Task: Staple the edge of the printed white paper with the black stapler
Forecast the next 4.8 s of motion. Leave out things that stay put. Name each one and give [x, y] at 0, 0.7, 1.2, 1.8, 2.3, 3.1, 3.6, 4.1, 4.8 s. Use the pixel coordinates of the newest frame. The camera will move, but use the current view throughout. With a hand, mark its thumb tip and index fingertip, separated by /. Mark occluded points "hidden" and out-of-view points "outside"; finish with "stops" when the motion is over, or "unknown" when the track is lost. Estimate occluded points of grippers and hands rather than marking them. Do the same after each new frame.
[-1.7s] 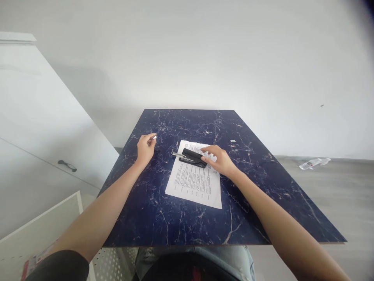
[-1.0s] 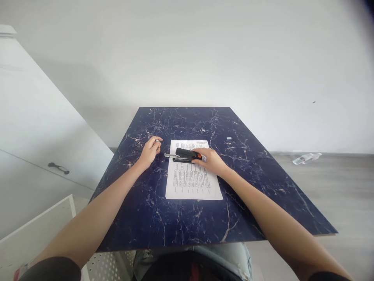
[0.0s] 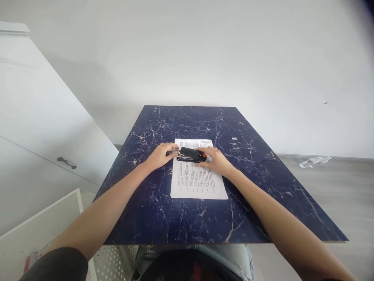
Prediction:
left hand: [178, 154]/[180, 149] [178, 156]/[180, 155] [177, 156]/[180, 156] [171, 156]/[171, 152] [181, 156]/[180, 148] [182, 156]/[181, 150] [181, 156]/[179, 149] [176, 155]/[176, 151] [181, 155]/[183, 150]

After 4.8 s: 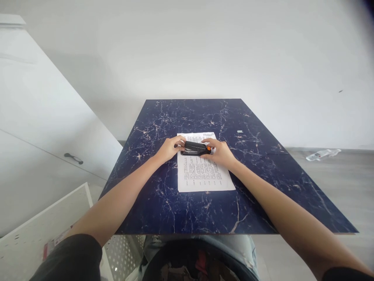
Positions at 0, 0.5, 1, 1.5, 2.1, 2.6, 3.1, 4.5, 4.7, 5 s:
black stapler: [196, 148] [195, 148] [195, 149] [197, 149] [223, 159] [235, 160] [249, 161] [188, 158] [159, 159] [151, 159]
printed white paper: [202, 162] [202, 162] [202, 162] [202, 162] [231, 173] [244, 175] [255, 176] [195, 173] [166, 173] [156, 173]
left hand: [185, 148]/[187, 144] [185, 148]/[187, 141] [178, 138]/[181, 137] [174, 138]/[178, 140] [176, 140]/[179, 142] [176, 140]/[179, 143] [176, 141]/[180, 143] [216, 278]/[210, 274] unknown
right hand: [202, 155]/[201, 143] [202, 156]/[201, 144] [202, 155]/[201, 143] [204, 156]/[202, 145] [233, 167]/[228, 161] unknown

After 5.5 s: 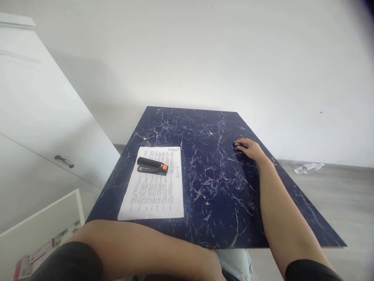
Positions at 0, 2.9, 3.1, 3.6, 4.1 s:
black stapler: [152, 166] [202, 150] [228, 153] [232, 168] [231, 171]
printed white paper: [155, 181] [155, 181] [155, 181] [189, 177] [190, 174]
right hand: [237, 147]/[234, 144] [203, 153]/[200, 147] [226, 155]/[224, 149] [231, 169]/[228, 162] [228, 170]/[221, 165]

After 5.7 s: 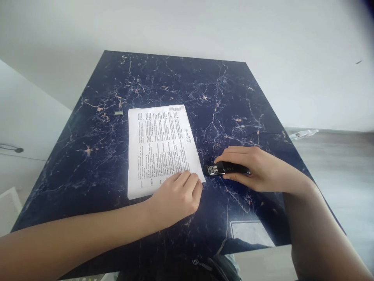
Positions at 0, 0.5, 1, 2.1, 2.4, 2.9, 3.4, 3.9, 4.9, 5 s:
black stapler: [228, 169] [224, 170] [218, 168] [218, 170] [217, 170] [217, 171] [217, 171] [215, 171] [211, 172] [211, 172]
left hand: [193, 183]/[196, 182] [196, 184]/[201, 182] [199, 188]/[201, 187] [201, 190]/[202, 190] [200, 188]/[201, 189] [200, 189]/[201, 190] [198, 190]/[198, 193] stops
right hand: [226, 175]/[214, 167] [220, 177]/[207, 168] [214, 151]/[219, 166] [211, 152]/[224, 167] [212, 151]/[224, 167] [212, 151]/[223, 166] [213, 151]/[224, 166] [213, 152]/[225, 167] [209, 155]/[217, 167] [209, 155]/[216, 167]

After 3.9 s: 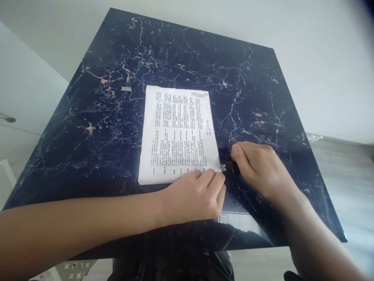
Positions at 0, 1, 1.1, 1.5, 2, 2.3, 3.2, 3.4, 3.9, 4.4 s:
black stapler: [233, 167] [228, 168] [227, 167] [232, 167] [238, 166] [247, 168] [255, 158] [254, 146] [207, 143] [194, 147]
printed white paper: [179, 134] [182, 134] [182, 133] [187, 134] [197, 134] [199, 132] [207, 172] stops
left hand: [211, 183]/[208, 190] [212, 183]/[209, 189] [212, 183]/[209, 189] [212, 183]/[210, 187] [211, 179]/[213, 180] [210, 178]/[213, 178] [212, 185]/[214, 184] [212, 188]/[215, 187] [217, 197]/[214, 198] [219, 198]/[217, 198]
right hand: [233, 146]/[244, 164] [228, 149]/[234, 163] [227, 149]/[232, 163] [226, 150]/[229, 162] [236, 145]/[249, 164] [241, 180]/[243, 171] [259, 166]/[260, 163] [255, 154]/[253, 147] [208, 150]/[208, 137] [196, 154]/[192, 140]

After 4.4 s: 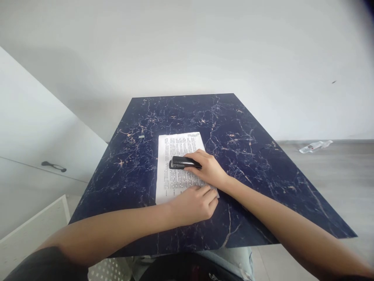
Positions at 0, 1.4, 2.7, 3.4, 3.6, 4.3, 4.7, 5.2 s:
black stapler: [185, 163] [187, 160] [189, 154] [198, 149] [187, 158] [183, 162] stops
left hand: [210, 198]/[209, 200] [148, 141]/[168, 144] [161, 138]/[173, 138] [156, 139]/[153, 131] [154, 139]/[155, 133] [188, 184]/[195, 190] [190, 182]/[199, 185] [155, 143]/[157, 142]
right hand: [187, 167]/[183, 159] [197, 158]/[197, 161] [201, 160]/[192, 157] [201, 154]/[201, 151] [191, 164]/[192, 160] [192, 177]/[189, 160] [194, 178]/[190, 179] [224, 136]/[224, 135]

